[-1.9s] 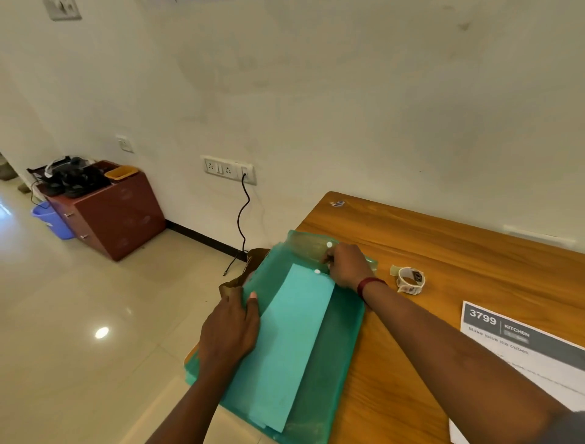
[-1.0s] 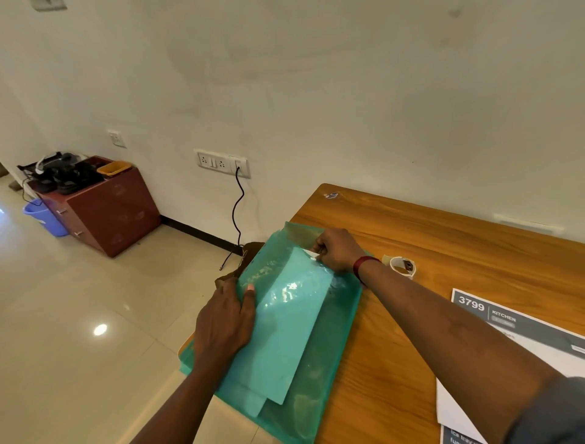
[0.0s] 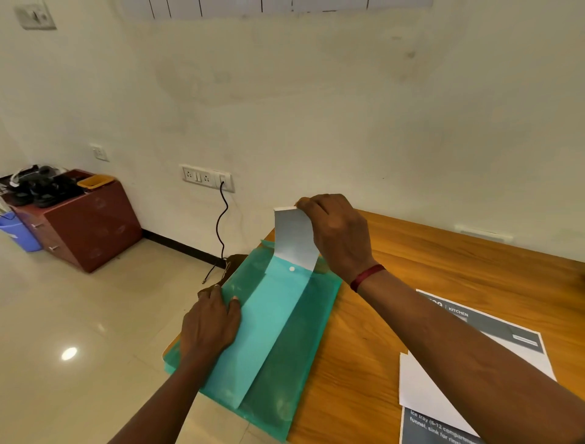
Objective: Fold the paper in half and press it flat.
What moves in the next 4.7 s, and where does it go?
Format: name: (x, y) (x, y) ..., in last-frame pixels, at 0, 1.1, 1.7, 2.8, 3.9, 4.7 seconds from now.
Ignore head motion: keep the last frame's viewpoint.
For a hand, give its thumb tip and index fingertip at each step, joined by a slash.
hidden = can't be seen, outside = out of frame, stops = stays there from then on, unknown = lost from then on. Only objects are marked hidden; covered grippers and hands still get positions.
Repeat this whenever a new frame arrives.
white envelope: (289, 275) (394, 329) (444, 362) (437, 340) (426, 353) (444, 353)
translucent green plastic folder: (261, 334) (250, 325) stops
left hand: (234, 295)/(222, 296) (423, 375)/(416, 297) (452, 411)/(456, 333) (428, 349)/(433, 338) (454, 380)/(458, 335) (436, 375)/(455, 325)
right hand: (321, 212)/(305, 200) (475, 332)/(485, 324) (530, 395)/(544, 378) (538, 405)/(541, 383) (498, 410)/(499, 374) (533, 381)/(528, 371)

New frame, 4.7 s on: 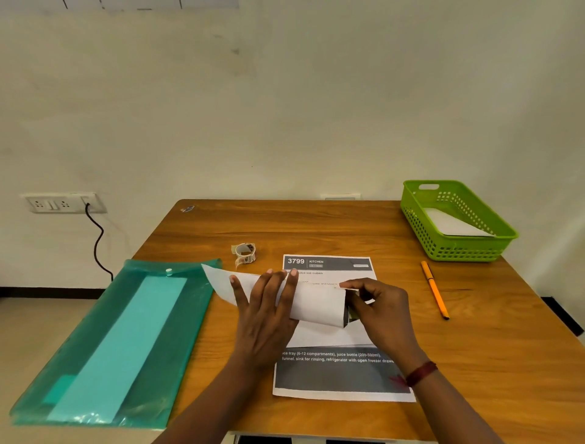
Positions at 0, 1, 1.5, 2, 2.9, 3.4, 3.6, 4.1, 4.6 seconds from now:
white envelope: (282, 295) (253, 293) (259, 296) (264, 298) (266, 301) (266, 300) (264, 300) (285, 291) (300, 288)
folded white paper: (329, 335) (325, 326) (330, 326) (396, 296) (371, 297) (362, 288) (363, 287) (370, 287) hidden
left hand: (296, 316)/(290, 271) (272, 308)/(265, 269) (284, 318)/(274, 271) (288, 324)/(277, 269) (286, 333)/(277, 272) (289, 329)/(275, 270) (289, 330)/(274, 270) (309, 321)/(297, 261) (326, 319)/(312, 256)
right hand: (349, 292)/(341, 286) (354, 302)/(352, 289) (350, 317)/(351, 293) (424, 290)/(422, 280) (384, 278)/(376, 274) (404, 282)/(411, 270) (409, 288)/(411, 275) (385, 294)/(388, 278) (383, 293)/(385, 275)

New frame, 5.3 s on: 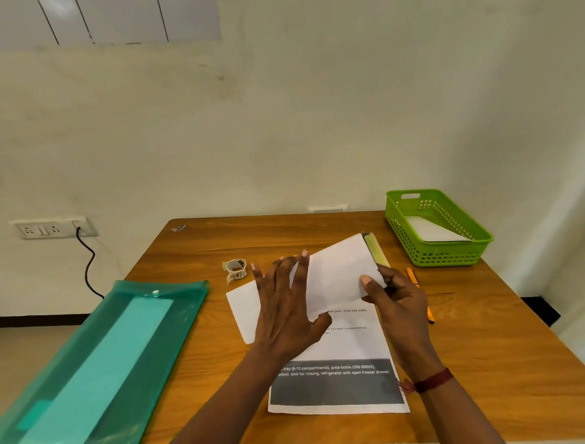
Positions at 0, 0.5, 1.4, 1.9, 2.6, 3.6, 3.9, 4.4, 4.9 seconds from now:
white envelope: (307, 288) (324, 266) (313, 278) (321, 281) (305, 265) (316, 319) (310, 322) (311, 324) (309, 327)
left hand: (333, 311)/(302, 250) (333, 258)/(292, 221) (306, 210)/(308, 218) (292, 212)/(303, 216) (261, 213)/(267, 211) (255, 313)/(257, 297) (252, 309)/(244, 296) (287, 323)/(287, 301) (300, 330)/(293, 299)
right hand: (365, 277)/(368, 262) (348, 227)/(359, 189) (336, 222)/(340, 213) (360, 211)/(356, 194) (331, 289)/(327, 269) (329, 342)/(321, 321) (318, 345)/(320, 324) (308, 329)/(306, 306) (306, 337)/(312, 301)

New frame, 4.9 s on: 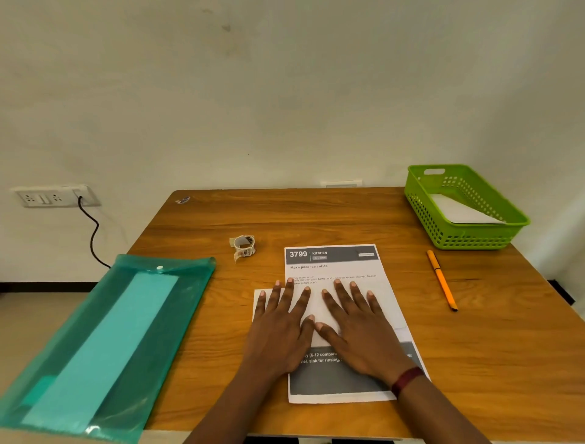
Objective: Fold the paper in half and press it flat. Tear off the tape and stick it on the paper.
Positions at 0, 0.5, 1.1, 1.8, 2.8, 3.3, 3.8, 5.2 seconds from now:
small tape roll: (243, 245) (243, 245) (246, 245) (309, 268) (335, 299) (336, 300) (337, 304) (245, 238)
left hand: (312, 314)/(305, 281) (315, 313)/(307, 283) (242, 253)/(240, 235) (314, 273)/(315, 270) (340, 308)/(335, 309) (340, 308)/(336, 309) (343, 317)/(335, 313) (257, 247)/(243, 233)
right hand: (319, 322)/(325, 283) (338, 318)/(348, 279) (350, 311)/(352, 283) (348, 309)/(352, 288) (345, 310)/(344, 300) (349, 310)/(345, 300) (355, 306)/(351, 302) (364, 299)/(356, 297)

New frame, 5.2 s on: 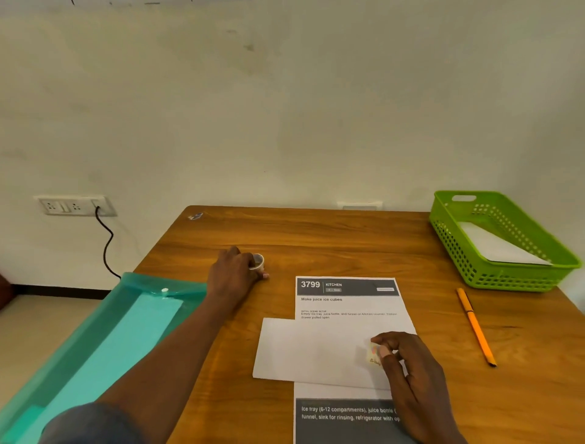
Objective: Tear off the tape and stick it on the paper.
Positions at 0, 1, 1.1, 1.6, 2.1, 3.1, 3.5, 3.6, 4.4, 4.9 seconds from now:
piece of tape: (376, 353) (371, 353) (377, 351) (418, 330) (410, 339) (409, 339) (410, 339) (410, 339) (400, 328) (398, 319)
left hand: (268, 273)/(254, 257) (348, 338)/(339, 321) (363, 346)/(358, 329) (410, 358)/(404, 336) (406, 359)/(401, 333) (407, 359)/(406, 343) (390, 348)/(394, 332) (373, 335)/(381, 323) (292, 320)/(283, 322) (314, 326)/(306, 338)
right hand: (387, 350)/(377, 346) (380, 347)/(377, 347) (390, 344)/(384, 340) (428, 327)/(425, 327) (414, 335)/(414, 332) (419, 349)/(414, 341) (429, 343)/(426, 340) (430, 345)/(428, 342) (334, 388)/(335, 372) (350, 371)/(343, 357)

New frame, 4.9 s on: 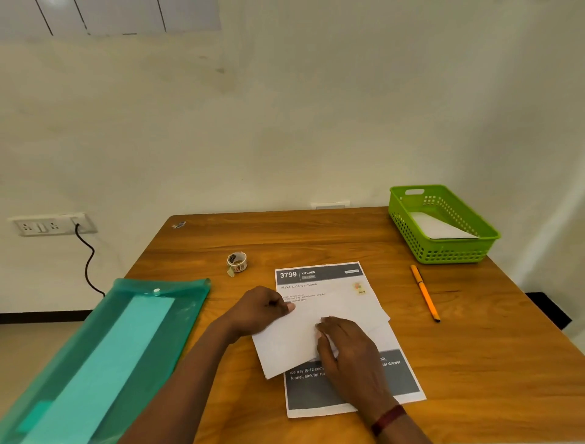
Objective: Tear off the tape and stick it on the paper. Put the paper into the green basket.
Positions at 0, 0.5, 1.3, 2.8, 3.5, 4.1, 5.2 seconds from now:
white envelope: (318, 328) (319, 281) (433, 217) (437, 222) stops
piece of tape: (359, 288) (326, 231) (405, 177) hidden hidden hidden hidden
left hand: (292, 302)/(287, 314) (294, 266)/(298, 285) (423, 231)/(413, 221) (415, 230)/(403, 212) (312, 285)/(302, 262) (309, 296)/(295, 262) (298, 303)/(284, 248)
right hand: (322, 330)/(318, 324) (350, 310)/(343, 315) (473, 230)/(470, 220) (434, 229)/(437, 215) (353, 297)/(352, 270) (333, 289)/(338, 268) (342, 295)/(342, 257)

